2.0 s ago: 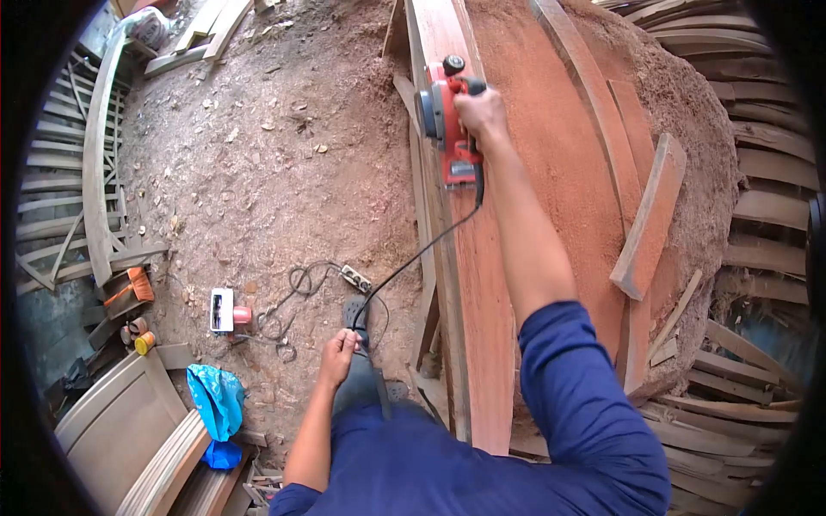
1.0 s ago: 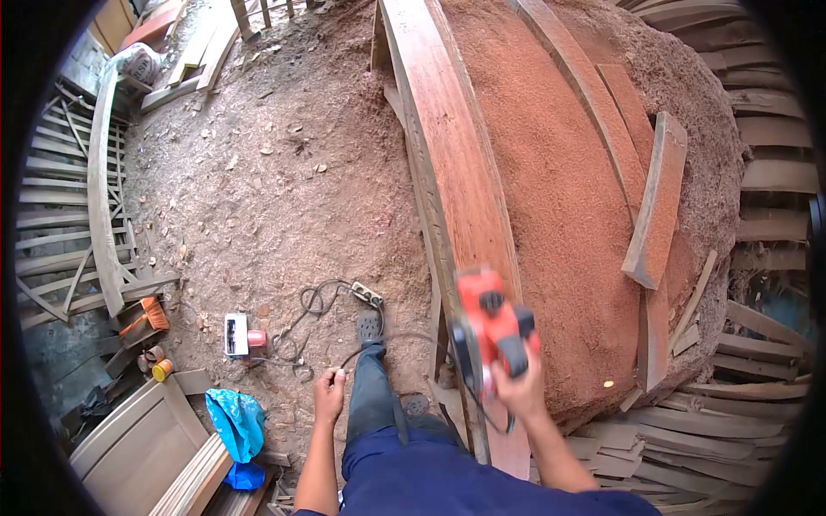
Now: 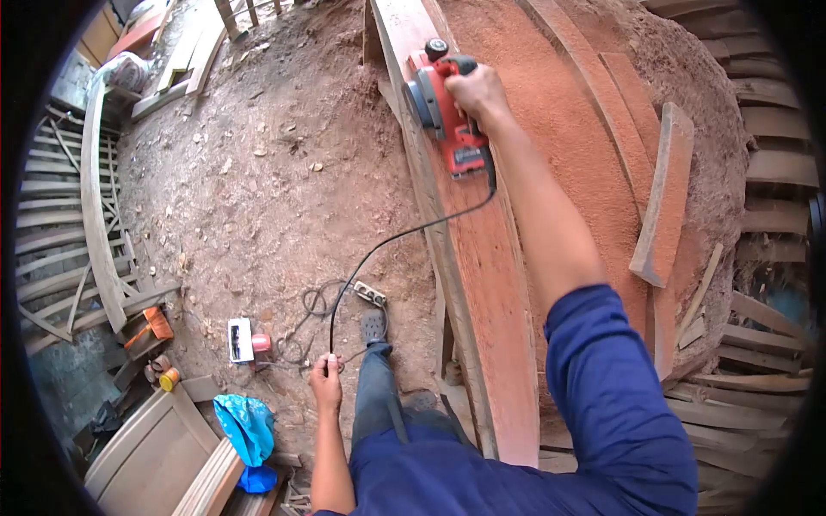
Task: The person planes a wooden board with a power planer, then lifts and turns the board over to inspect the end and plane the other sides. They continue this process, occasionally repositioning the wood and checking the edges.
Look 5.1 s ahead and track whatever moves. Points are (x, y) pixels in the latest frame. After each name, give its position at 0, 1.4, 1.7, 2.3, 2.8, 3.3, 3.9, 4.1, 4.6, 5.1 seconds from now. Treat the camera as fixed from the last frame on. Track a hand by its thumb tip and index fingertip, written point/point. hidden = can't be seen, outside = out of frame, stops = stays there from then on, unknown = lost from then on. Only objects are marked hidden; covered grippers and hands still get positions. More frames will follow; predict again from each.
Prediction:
red electric planer: (448, 110) (460, 207) (448, 116) (562, 495) outside outside (549, 508) (544, 512) (540, 514) outside
long reddish wooden board: (478, 226) (478, 226) (478, 226) (478, 226) (478, 226) (498, 353) (490, 351) (485, 340) (483, 341) (506, 416)
black power cord: (385, 243) (392, 300) (377, 271) hidden hidden hidden hidden hidden hidden hidden
left hand: (332, 355)/(339, 357) (326, 394)/(330, 393) (333, 393)/(340, 392) (453, 470)/(457, 451) (540, 442)/(508, 440) (533, 424)/(487, 432) (521, 429)/(476, 435) (519, 421)/(473, 424) (518, 418)/(466, 416) (496, 479)/(483, 462)
right hand: (454, 84)/(456, 91) (471, 195)/(469, 176) (458, 102)/(460, 106) (567, 502)/(575, 490) outside outside (552, 513)/(557, 509) outside/(551, 511) outside/(548, 514) outside/(536, 515)

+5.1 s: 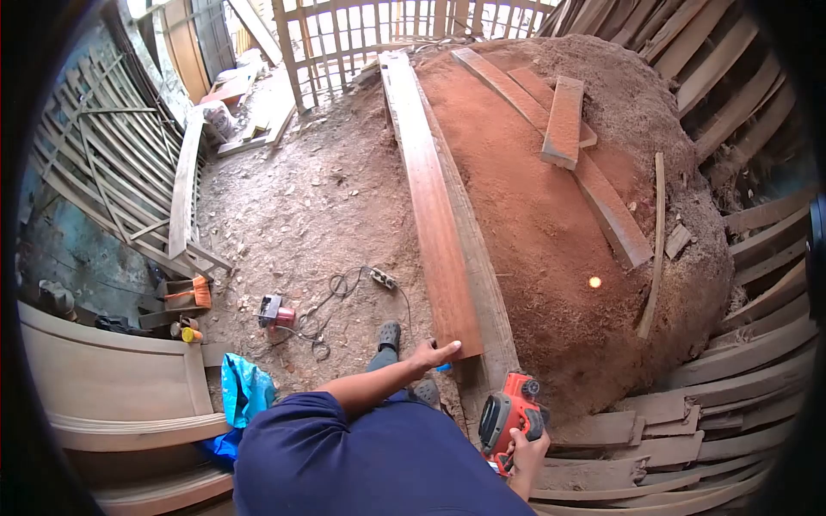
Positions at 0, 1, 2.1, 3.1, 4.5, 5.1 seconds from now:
red electric planer: (512, 419) (499, 403) (498, 399) (514, 400) hidden hidden
long reddish wooden board: (431, 206) (451, 140) (451, 132) (334, 137) (461, 211) (442, 192)
left hand: (457, 343)/(450, 347) (412, 214)/(430, 180) (399, 190)/(412, 163) (337, 185)/(342, 143) (477, 250)/(442, 247) (417, 184)/(448, 197)
right hand: (515, 430)/(523, 424) (500, 421)/(510, 412) (499, 421)/(517, 408) (503, 423)/(509, 417) (528, 416)/(530, 409) (467, 374)/(486, 346)

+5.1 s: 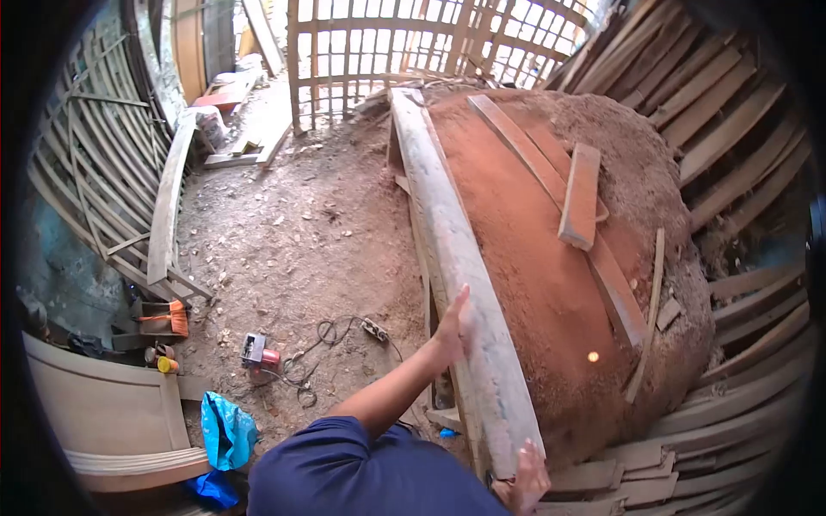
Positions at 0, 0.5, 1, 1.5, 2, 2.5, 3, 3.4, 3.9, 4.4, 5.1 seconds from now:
red electric planer: hidden (530, 473) (530, 473) (530, 473) (535, 471) (547, 501) (550, 492) (546, 483) (530, 485) (517, 481) (520, 479)
long reddish wooden board: (465, 271) (478, 297) (467, 304) (481, 314) (488, 322) (471, 293) (466, 285) (464, 286) (466, 289) (464, 286) (477, 319)
left hand: (466, 289)/(489, 298) (497, 369)/(510, 365) (463, 309)/(476, 307) (495, 410)/(532, 370) (476, 410)/(525, 401) (473, 410)/(517, 398) (474, 413)/(517, 403) (470, 420)/(516, 411) stops
right hand: (504, 469)/(526, 449) outside/(529, 503) (480, 460)/(535, 425) (495, 441)/(534, 407) (512, 488)/(534, 480) outside/(555, 515) (551, 507)/(557, 507) (547, 496)/(554, 495) (531, 496)/(538, 496) (519, 488)/(526, 487) (521, 489)/(529, 485)

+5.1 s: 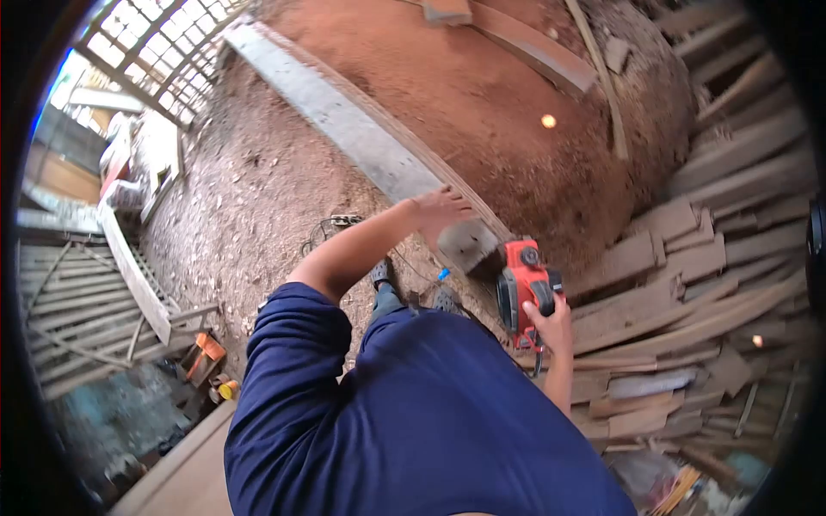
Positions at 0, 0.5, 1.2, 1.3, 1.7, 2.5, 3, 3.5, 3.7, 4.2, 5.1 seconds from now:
long reddish wooden board: (365, 144) (365, 146) (364, 162) (359, 155) (329, 138) (327, 133) (318, 134) (299, 164) (298, 156) (318, 156) (329, 147)
left hand: (432, 249)/(476, 215) (433, 248)/(477, 214) (354, 379)/(346, 388) (368, 398)/(367, 409) (352, 359)/(350, 365) (354, 365)/(352, 373) (329, 322)/(322, 324) (340, 252)/(372, 243) (348, 251)/(373, 249) (378, 265)/(386, 270) (409, 237)/(416, 245)
right hand: (526, 305)/(538, 295) (525, 303)/(550, 284) (449, 265)/(462, 208) (450, 264)/(463, 209) (449, 264)/(461, 212) (451, 264)/(462, 212) (445, 277)/(455, 217) (411, 300)/(394, 296) (418, 285)/(401, 288) (424, 312)/(425, 308) (467, 278)/(471, 277)

